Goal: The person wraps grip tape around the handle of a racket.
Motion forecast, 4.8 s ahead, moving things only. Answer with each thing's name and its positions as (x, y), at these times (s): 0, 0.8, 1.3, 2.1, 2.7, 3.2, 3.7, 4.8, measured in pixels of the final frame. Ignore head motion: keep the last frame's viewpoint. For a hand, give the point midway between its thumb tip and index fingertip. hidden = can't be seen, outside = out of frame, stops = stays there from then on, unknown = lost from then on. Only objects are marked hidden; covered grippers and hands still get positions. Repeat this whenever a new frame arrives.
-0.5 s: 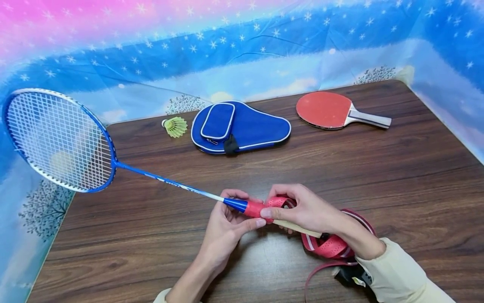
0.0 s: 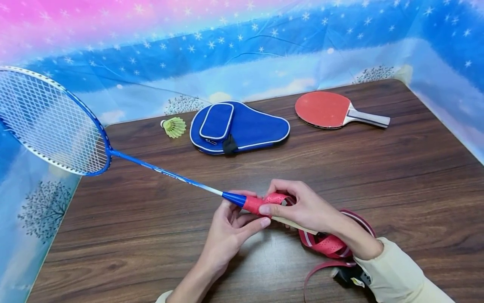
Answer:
blue and white badminton racket: (155, 168) (144, 171) (147, 155) (155, 144) (157, 134) (168, 132) (165, 131) (175, 128)
red grip tape: (278, 201) (273, 199) (270, 196) (279, 192) (280, 197) (281, 198) (280, 199) (279, 202)
left hand: (255, 203) (247, 199) (235, 190) (237, 188) (239, 188) (237, 190) (241, 193) (242, 189)
right hand: (260, 205) (259, 201) (256, 199) (262, 191) (262, 198) (267, 200) (263, 203) (260, 206)

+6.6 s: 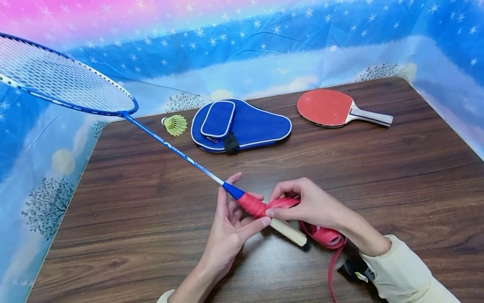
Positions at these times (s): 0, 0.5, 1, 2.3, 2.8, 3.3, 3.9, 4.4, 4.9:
blue and white badminton racket: (166, 144) (170, 139) (173, 137) (184, 126) (178, 132) (169, 135) (171, 140) (168, 140) (165, 143)

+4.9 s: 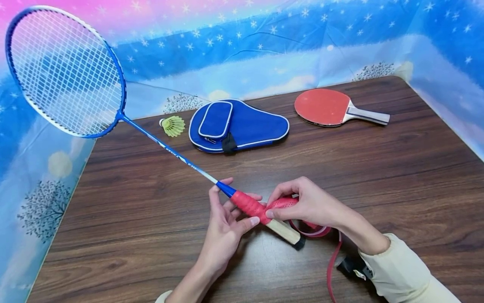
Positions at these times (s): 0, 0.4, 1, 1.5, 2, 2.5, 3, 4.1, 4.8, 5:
blue and white badminton racket: (163, 145) (169, 136) (168, 132) (165, 133) (175, 124) (168, 131) (161, 139) (165, 134) (165, 140) (161, 138)

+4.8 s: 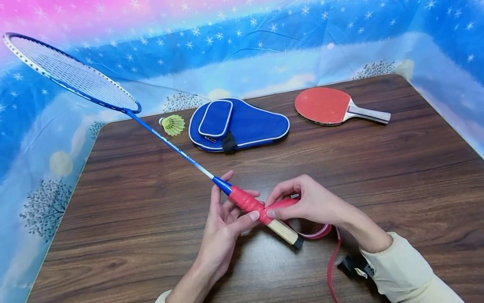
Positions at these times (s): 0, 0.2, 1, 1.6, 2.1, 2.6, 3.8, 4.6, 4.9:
blue and white badminton racket: (165, 141) (161, 138) (161, 124) (163, 123) (164, 121) (154, 112) (144, 117) (162, 128) (163, 117)

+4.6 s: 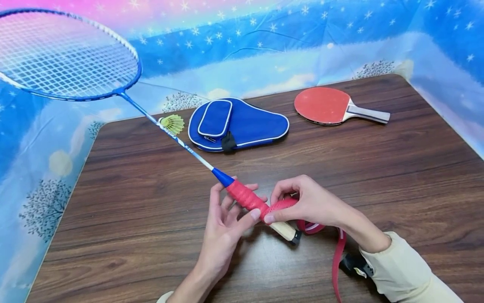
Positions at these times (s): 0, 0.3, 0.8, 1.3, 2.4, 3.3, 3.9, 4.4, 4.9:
blue and white badminton racket: (160, 126) (162, 116) (168, 107) (167, 111) (161, 110) (149, 126) (153, 122) (142, 132) (151, 128)

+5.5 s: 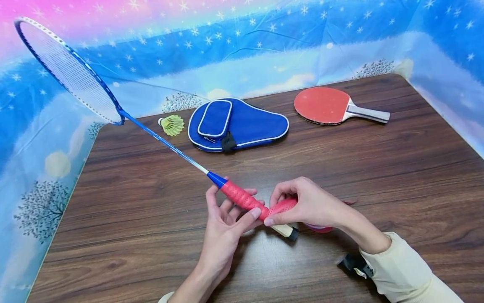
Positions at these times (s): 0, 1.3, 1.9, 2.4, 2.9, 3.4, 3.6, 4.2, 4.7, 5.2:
blue and white badminton racket: (160, 139) (160, 132) (137, 128) (140, 124) (143, 116) (140, 133) (149, 126) (136, 112) (148, 117) (135, 123)
red grip tape: (275, 210) (273, 210) (267, 208) (266, 208) (265, 209) (264, 213) (264, 213) (259, 210) stops

